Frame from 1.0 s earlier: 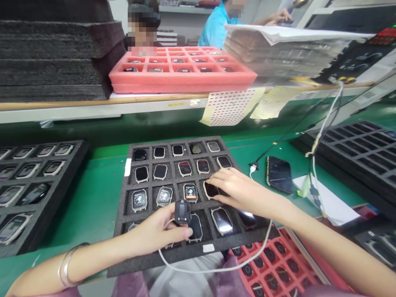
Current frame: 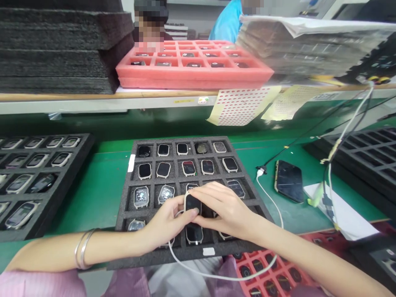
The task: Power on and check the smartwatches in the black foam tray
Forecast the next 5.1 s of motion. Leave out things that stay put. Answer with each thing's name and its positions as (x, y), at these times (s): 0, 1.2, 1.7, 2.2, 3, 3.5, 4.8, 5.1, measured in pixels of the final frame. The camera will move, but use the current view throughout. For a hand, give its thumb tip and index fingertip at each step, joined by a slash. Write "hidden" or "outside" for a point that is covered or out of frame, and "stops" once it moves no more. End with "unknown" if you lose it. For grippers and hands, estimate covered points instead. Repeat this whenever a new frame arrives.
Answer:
black charging puck with white cable: hidden (193, 209) (233, 222) hidden hidden hidden (225, 220) (227, 218)
silver smartwatch: (193, 203) (214, 186) (220, 191) stops
silver smartwatch: (236, 189) hidden (242, 198) (234, 224) (222, 215) (222, 217) (241, 191) (241, 191)
purple smartwatch: (252, 228) (252, 228) (252, 228) hidden hidden hidden (255, 226) (261, 229)
left hand: (203, 208)/(205, 207) (208, 225)/(208, 210) (254, 243)/(238, 233) unknown
right hand: (192, 215)/(188, 196) (211, 202)/(207, 179) (242, 207)/(237, 197) (237, 234)/(230, 205) (223, 225)/(217, 204) (223, 228)/(219, 205) (258, 240)/(253, 222) (258, 240)/(253, 213)

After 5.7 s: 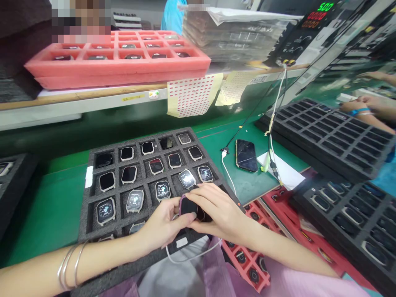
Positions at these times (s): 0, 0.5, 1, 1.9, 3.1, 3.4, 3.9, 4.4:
purple smartwatch: (189, 207) (190, 210) (191, 210) (191, 212) hidden hidden (204, 196) (213, 200)
silver smartwatch: hidden hidden hidden hidden (193, 212) (194, 210) (154, 212) (153, 218)
left hand: (203, 211)/(197, 213) (203, 215)/(199, 214) (204, 216)/(200, 217) (200, 218)/(198, 217) (172, 236)/(172, 221) (169, 242)/(171, 217) (163, 218)/(162, 219) (162, 219)/(164, 227)
right hand: (188, 216)/(184, 198) (190, 219)/(188, 201) (189, 223)/(187, 200) (189, 226)/(187, 202) (199, 221)/(193, 206) (198, 220)/(190, 204) (155, 222)/(149, 206) (205, 203)/(204, 196)

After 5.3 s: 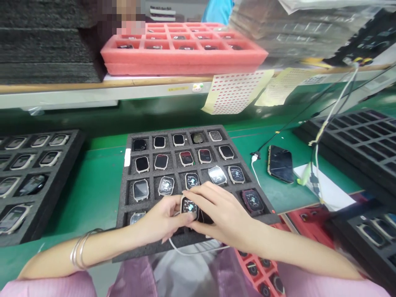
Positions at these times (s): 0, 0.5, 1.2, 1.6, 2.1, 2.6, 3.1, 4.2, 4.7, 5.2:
black charging puck with white cable: hidden hidden (178, 211) (177, 205) hidden hidden hidden (138, 201) (147, 208) hidden
silver smartwatch: (189, 208) (192, 211) (209, 204) (219, 200) stops
silver smartwatch: hidden hidden (193, 215) (201, 208) (177, 205) (179, 213) (179, 215) hidden (193, 212) (193, 212)
silver smartwatch: hidden hidden hidden hidden hidden hidden hidden (156, 225) (145, 212) (144, 212)
left hand: (199, 213)/(196, 213) (203, 220)/(201, 215) (185, 217)/(188, 221) (183, 214)/(186, 216) (185, 214)/(183, 222) (185, 222)/(176, 229) (187, 224)/(177, 228) (138, 197)/(144, 217) (160, 233)/(165, 216) (163, 220)/(161, 219)
right hand: (188, 219)/(182, 195) (191, 223)/(185, 198) (196, 224)/(196, 217) (199, 221)/(190, 199) (178, 218)/(169, 199) (179, 227)/(169, 202) (178, 230)/(170, 203) (160, 226)/(162, 218) (167, 215)/(156, 198) (160, 219)/(150, 201)

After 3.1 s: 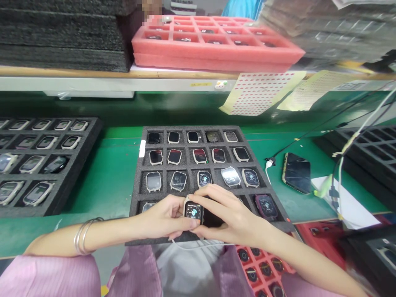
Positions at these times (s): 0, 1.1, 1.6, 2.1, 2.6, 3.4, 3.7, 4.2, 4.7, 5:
black charging puck with white cable: hidden (169, 191) (182, 197) hidden hidden (150, 221) (148, 229) (154, 193) hidden hidden
silver smartwatch: (194, 212) hidden (209, 209) stops
silver smartwatch: hidden (175, 217) (180, 202) (174, 201) (174, 205) (182, 209) stops
silver smartwatch: (148, 207) (148, 207) (148, 207) (148, 207) (148, 207) (148, 207) (149, 207) (163, 197) (155, 205) (156, 205)
left hand: (204, 222)/(192, 224) (159, 188)/(163, 209) (178, 226)/(182, 211) (180, 215)/(176, 213) (181, 211)/(169, 217) (130, 222)/(141, 241) (113, 241)/(135, 257) (114, 244)/(136, 235) (153, 226)/(157, 217) (155, 219)/(155, 219)
right hand: (194, 226)/(188, 199) (173, 220)/(175, 212) (185, 209)/(176, 192) (176, 213)/(167, 194) (175, 218)/(165, 192) (171, 224)/(165, 204) (148, 226)/(150, 222) (154, 221)/(138, 200) (144, 232)/(132, 211) (149, 227)/(136, 207)

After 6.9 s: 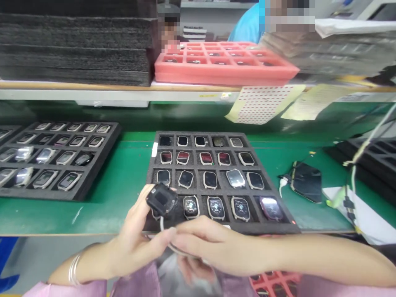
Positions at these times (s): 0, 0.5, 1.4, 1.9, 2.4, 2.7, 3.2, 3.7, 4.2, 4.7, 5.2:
black charging puck with white cable: (161, 200) (208, 202) (309, 209) stops
silver smartwatch: (191, 206) (191, 206) (191, 206) (205, 193) (221, 177) (221, 175) (213, 182) (213, 186) (213, 188) stops
silver smartwatch: (155, 214) (155, 214) (163, 192) (174, 190) (187, 186) (191, 177) (188, 186) stops
black foam tray: (209, 177) (208, 182) (211, 168) stops
left hand: (170, 224)/(172, 194) (149, 204)/(145, 187) (164, 187)/(162, 182) unknown
right hand: (174, 236)/(166, 259) (334, 211)/(335, 195) (210, 197)/(203, 192) (183, 208)/(189, 204) (226, 182)/(211, 164) (227, 174)/(216, 160) (216, 181)/(207, 167) (213, 188)/(206, 173) stops

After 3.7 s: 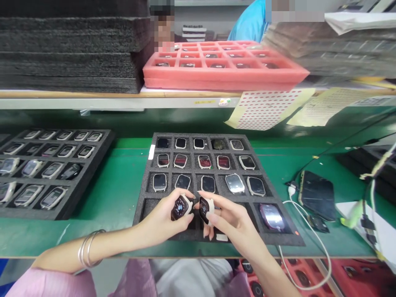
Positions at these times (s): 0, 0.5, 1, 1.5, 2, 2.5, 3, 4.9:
silver smartwatch: (206, 209) (206, 212) (206, 213) (208, 213) (208, 211) (212, 207) (210, 204) (221, 232)
left hand: (191, 216)/(194, 201) (190, 216)/(194, 202) (190, 216)/(194, 202) (190, 214)/(194, 198) (194, 214)/(193, 193) (183, 204)/(190, 190) (187, 209)/(191, 194) unknown
right hand: (206, 213)/(199, 193) (206, 215)/(197, 193) (206, 216)/(198, 193) (207, 216)/(198, 193) (209, 212)/(200, 191) (216, 202)/(204, 183) (217, 203)/(207, 181) (224, 251)/(202, 205)

